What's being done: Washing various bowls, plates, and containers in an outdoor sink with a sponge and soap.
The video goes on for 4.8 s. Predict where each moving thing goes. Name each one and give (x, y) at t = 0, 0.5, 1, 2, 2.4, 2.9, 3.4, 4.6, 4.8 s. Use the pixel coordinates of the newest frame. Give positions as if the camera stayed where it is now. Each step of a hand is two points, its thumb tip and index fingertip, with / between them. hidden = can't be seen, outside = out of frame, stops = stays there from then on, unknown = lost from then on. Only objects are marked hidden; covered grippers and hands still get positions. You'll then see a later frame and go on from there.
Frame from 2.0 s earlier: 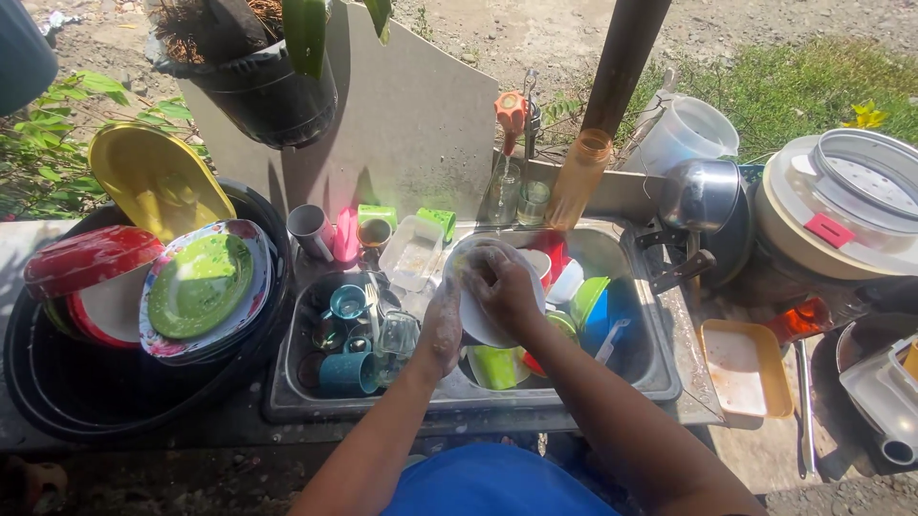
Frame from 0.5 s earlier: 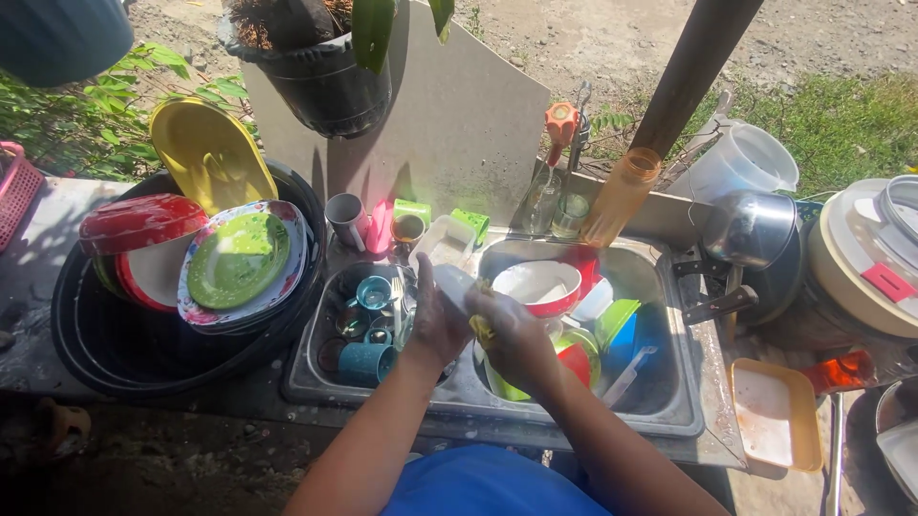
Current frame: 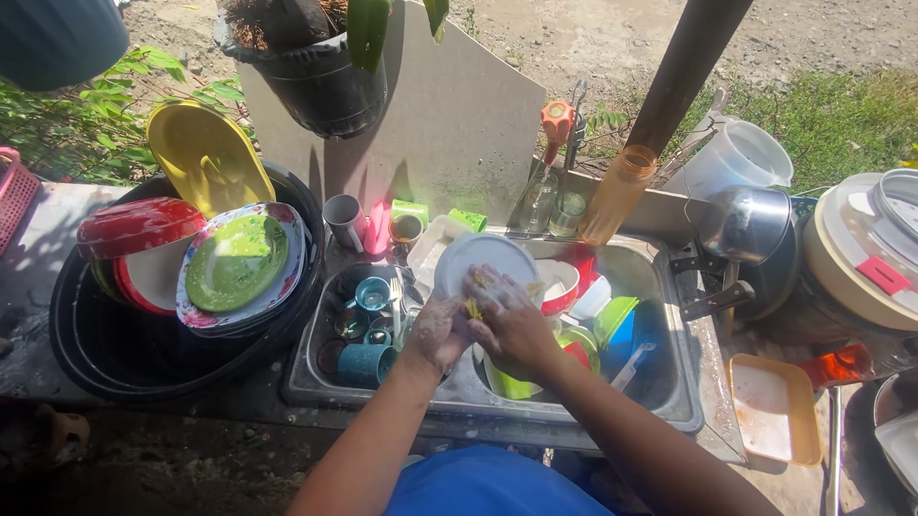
small white plate: (485, 275) (493, 308) (496, 328) (478, 280) (497, 296) (489, 302) (463, 264) (254, 272) (237, 263)
yellow sponge: (473, 305) (496, 255) (504, 271) (517, 296) (510, 297) (500, 299) (489, 300) (538, 344) (564, 363)
left hand: (464, 300)/(469, 271) (473, 326)/(482, 281) (471, 331)/(479, 299) (471, 300)/(473, 284) (485, 316)/(492, 300) (475, 313)/(480, 293) (459, 292)/(453, 265) (246, 289)/(248, 272) (264, 272)/(258, 255)
right hand: (475, 325)/(468, 281) (498, 259)/(492, 231) (440, 311)/(441, 306) (537, 259)/(515, 262) (462, 293)/(465, 280) (507, 244)/(519, 226) (518, 261)/(495, 276) (533, 309)/(528, 322) (568, 327)/(560, 339)

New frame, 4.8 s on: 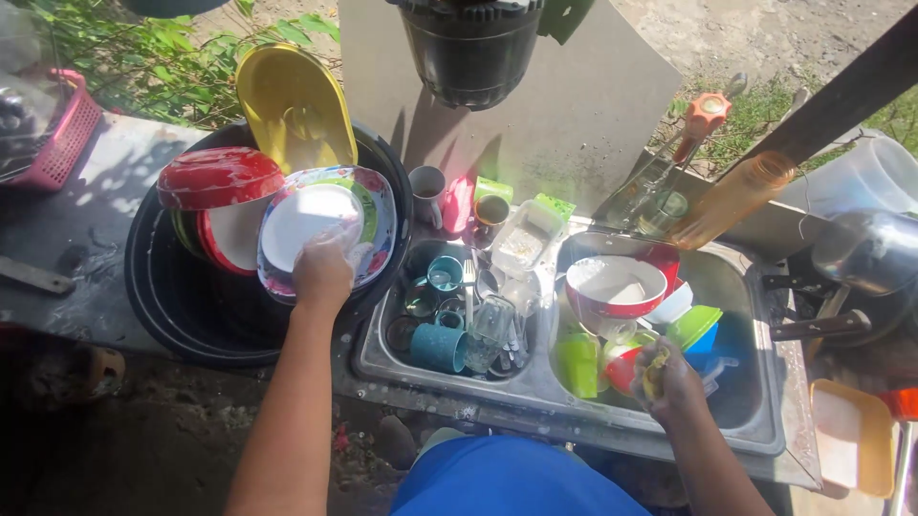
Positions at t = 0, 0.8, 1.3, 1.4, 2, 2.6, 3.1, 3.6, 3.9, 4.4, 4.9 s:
yellow sponge: (653, 374) (808, 490) (822, 421) (815, 412) (837, 350) (667, 281) hidden hidden hidden (675, 293) (681, 270)
red bowl with white inside: (615, 291) (597, 282) (614, 281) (615, 282) (634, 303) (611, 320) (596, 305) (590, 298) (605, 292) (600, 257) (605, 288)
left hand: (362, 246)/(356, 227) (635, 317)/(636, 306) (654, 307)/(644, 290) (660, 307)/(650, 291) (674, 320)/(681, 302) (649, 329)/(656, 307) (610, 302)/(590, 305) (580, 269)/(577, 283) (577, 258)/(594, 269) (562, 249)/(609, 233) (577, 263)/(595, 258)
right hand: (662, 338)/(650, 348) (807, 470)/(811, 464) (818, 417)/(829, 425) (802, 413)/(817, 426) (858, 345)/(836, 332) (661, 282)/(652, 264) (656, 246)/(643, 256) (660, 264)/(652, 250) (717, 266)/(697, 249) (684, 305)/(681, 276) (664, 276)/(673, 234)

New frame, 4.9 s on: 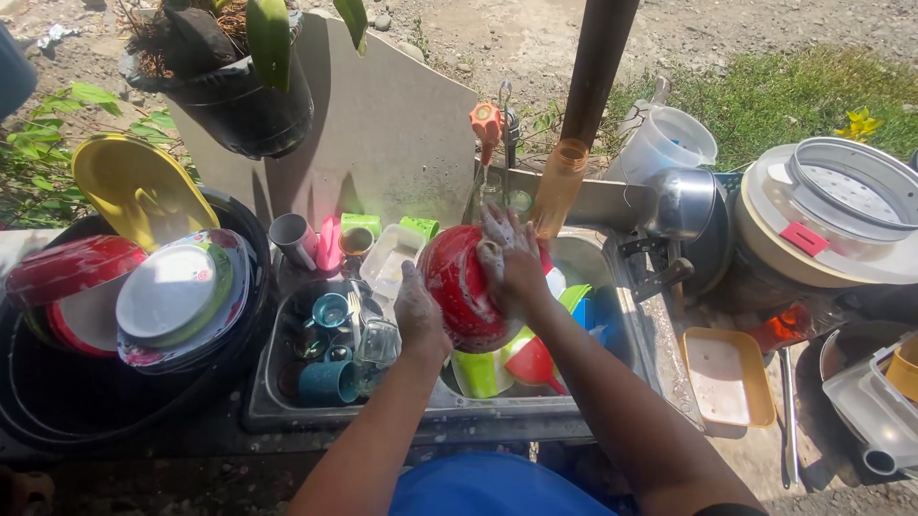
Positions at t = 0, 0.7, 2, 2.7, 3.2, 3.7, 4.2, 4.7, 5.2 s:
yellow sponge: (489, 254) (527, 247) (433, 341) (421, 330) (456, 299) (397, 279) (394, 288) (391, 297) (400, 387)
red bowl with white inside: (470, 287) (466, 274) (484, 298) (487, 295) (469, 312) (478, 312) (462, 307) (484, 333) (447, 321)
left hand: (401, 268)/(428, 261) (391, 243)/(442, 235) (407, 280)/(419, 259) (398, 281)/(407, 261) (368, 288)/(386, 268) (360, 287)/(372, 266) (355, 286)/(359, 263) (358, 310)/(366, 285) (348, 315)/(359, 290)
right hand: (475, 262)/(475, 224) (509, 244)/(499, 250) (457, 340)/(445, 326) (425, 332)/(424, 318) (448, 328)/(443, 314) (372, 315)/(380, 272) (365, 377)/(361, 328) (381, 304)/(380, 288) (409, 377)/(409, 367)

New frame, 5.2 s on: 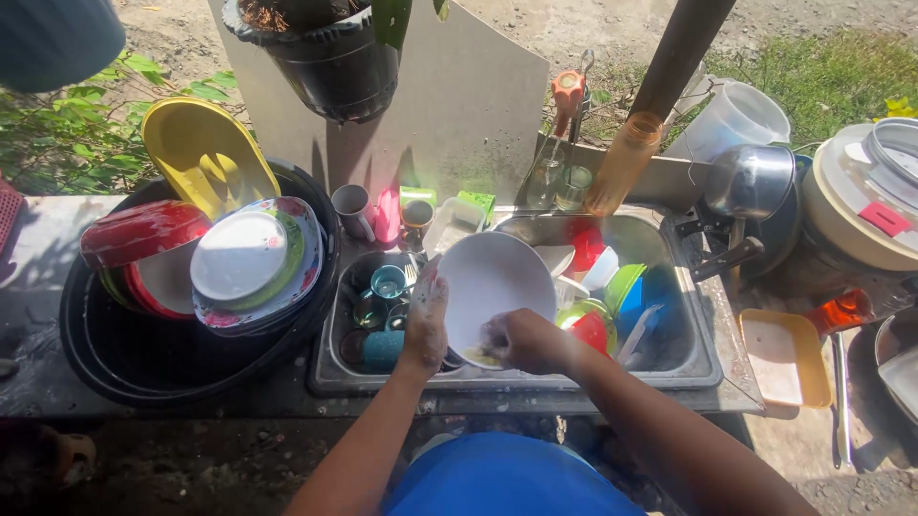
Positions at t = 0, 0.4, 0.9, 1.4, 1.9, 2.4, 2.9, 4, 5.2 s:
yellow sponge: (485, 354) (503, 362) (474, 294) (467, 327) (592, 321) (745, 358) (849, 380) (643, 309) (554, 276)
red bowl with white inside: (493, 298) (479, 319) (185, 193) (185, 224) (148, 226) stops
green plastic bowl: (587, 327) (587, 327) (587, 327) (587, 327) (587, 327) (587, 327) (582, 336) (652, 286) (575, 271)
left hand: (446, 280)/(450, 257) (442, 314)/(432, 287) (108, 244)/(62, 186) (124, 229)/(143, 191) (360, 278)/(365, 260) (549, 339)/(538, 316) (562, 332)/(551, 334) (623, 272)/(623, 267) (538, 250)/(562, 247)
right hand: (495, 344)/(492, 335) (508, 355)/(499, 348) (481, 293)/(471, 285) (478, 326)/(471, 317) (622, 324)/(609, 307) (781, 358)/(762, 343) (871, 384)/(873, 376) (648, 313)/(642, 296) (552, 275)/(549, 256)

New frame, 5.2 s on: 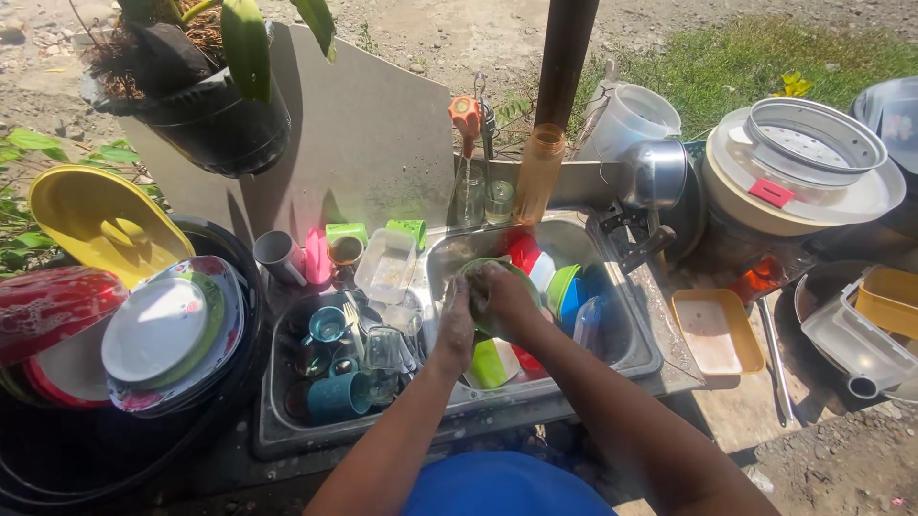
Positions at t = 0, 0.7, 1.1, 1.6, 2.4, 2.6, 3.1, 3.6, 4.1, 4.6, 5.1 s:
yellow sponge: (480, 298) (468, 311) (481, 306) (472, 254) (486, 243) hidden hidden hidden (517, 274) hidden hidden
green plastic bowl: (498, 291) (461, 286) (477, 288) (490, 291) (498, 280) (496, 274) (483, 287) (479, 292) (500, 297) (505, 274) (487, 273)
left hand: (459, 276)/(483, 268) (427, 266)/(454, 260) (441, 262)/(463, 262) (477, 260)/(486, 267) (484, 265)/(490, 263) (443, 262)/(464, 254) (446, 261)/(470, 255) (442, 260)/(467, 254) (459, 265)/(483, 257) (476, 272)/(485, 278) (447, 254)/(481, 248)
right hand: (478, 297)/(473, 279) (468, 312)/(470, 306) (478, 338)/(472, 306) (496, 258)/(492, 251) (480, 254)/(476, 245) (474, 295)/(467, 273) (480, 276)/(472, 252) (499, 291)/(483, 261) (516, 273)/(500, 254) (517, 253)/(500, 248) (501, 294)/(502, 281)

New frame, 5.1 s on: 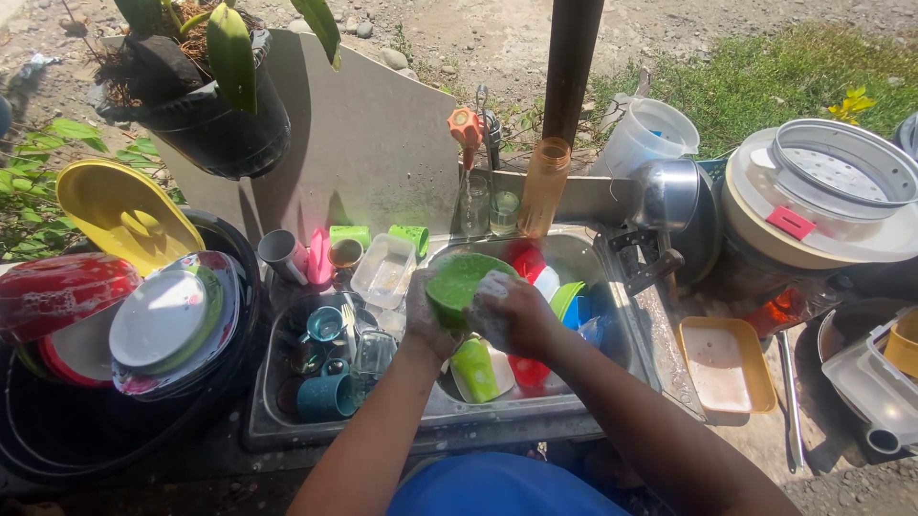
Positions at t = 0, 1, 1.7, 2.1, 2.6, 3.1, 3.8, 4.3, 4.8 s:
yellow sponge: hidden (449, 332) (442, 351) (439, 361) (491, 375) (640, 373) (743, 387) (716, 345) (574, 320)
green plastic bowl: (469, 288) (439, 301) outside outside (11, 342) hidden hidden hidden (191, 323)
green plastic bowl: (565, 298) (565, 298) (565, 298) (565, 298) (565, 298) (565, 298) (577, 295) (548, 307) (557, 321)
left hand: (430, 267)/(465, 262) (423, 300)/(420, 284) (77, 369)/(24, 351) (62, 360)/(19, 336) (108, 334)/(36, 333) (535, 354)/(536, 342) (585, 313)/(553, 295) (530, 312)/(521, 300) (533, 303)/(538, 290)
right hand: (479, 311)/(482, 298) (457, 330)/(446, 319) (422, 342)/(418, 333) (443, 365)/(442, 354) (496, 376)/(496, 365) (657, 363)/(646, 350) (736, 387)/(740, 378) (708, 347)/(710, 343) (568, 327)/(556, 313)

